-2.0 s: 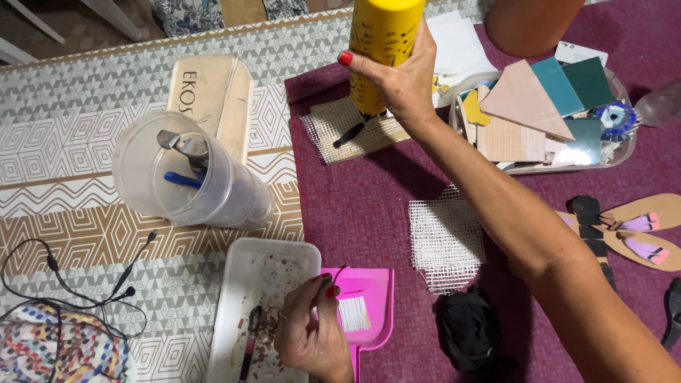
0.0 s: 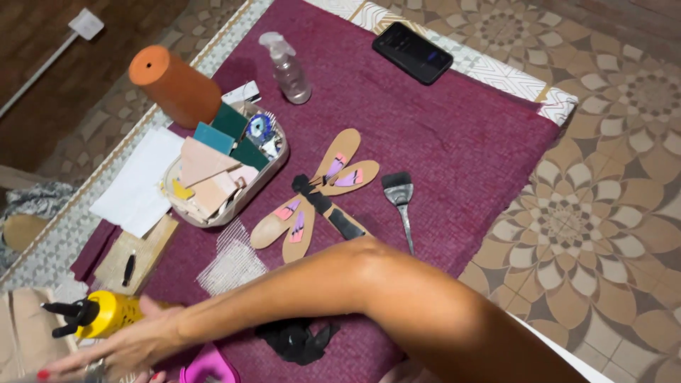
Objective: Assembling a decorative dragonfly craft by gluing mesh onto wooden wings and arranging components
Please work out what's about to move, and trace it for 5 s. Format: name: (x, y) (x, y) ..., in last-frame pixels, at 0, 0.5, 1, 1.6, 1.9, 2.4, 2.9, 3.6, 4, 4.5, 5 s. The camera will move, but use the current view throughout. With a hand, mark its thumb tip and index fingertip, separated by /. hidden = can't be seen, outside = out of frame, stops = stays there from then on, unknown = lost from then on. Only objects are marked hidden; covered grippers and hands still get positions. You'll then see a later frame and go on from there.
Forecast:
yellow glue bottle: (106, 314) (203, 289) (203, 289) (203, 289) (203, 289) (203, 289) (203, 289) (203, 289) (203, 289) (147, 285) (106, 313)
black cloth: (298, 337) (298, 337) (298, 337) (298, 337) (298, 337) (298, 337) (298, 337) (298, 337) (298, 337) (298, 337) (284, 337)
right hand: (129, 291)/(84, 356) (434, 79)/(426, 47) (445, 83)/(434, 50) (105, 272)/(88, 276) (117, 260)/(112, 267) (142, 246)/(140, 247) (142, 249)/(136, 251) (147, 248)/(141, 252) (107, 230)/(86, 229) (235, 194)/(226, 187) (289, 369)/(260, 344)

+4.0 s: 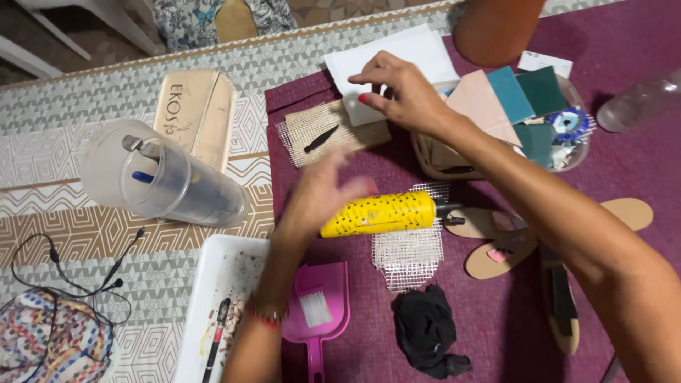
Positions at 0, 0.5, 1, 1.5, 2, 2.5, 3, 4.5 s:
yellow glue bottle: (381, 214) (359, 180) (280, 158) (291, 175) stops
black cloth: (427, 331) (427, 331) (414, 322) (433, 326) (427, 316) (416, 336) (428, 308) (416, 298)
left hand: (367, 193)/(350, 144) (354, 209)/(342, 160) (310, 171)/(251, 163) (403, 333)/(387, 310) (379, 347)/(435, 292) (414, 320)/(389, 301) (435, 380)/(442, 345) (454, 370)/(450, 322)
right hand: (362, 99)/(348, 83) (559, 191)/(559, 177) (408, 357)/(407, 316) (430, 353)/(450, 297) (477, 330)/(438, 296) (432, 348)/(439, 284) (432, 348)/(423, 296) (417, 272)/(398, 249)

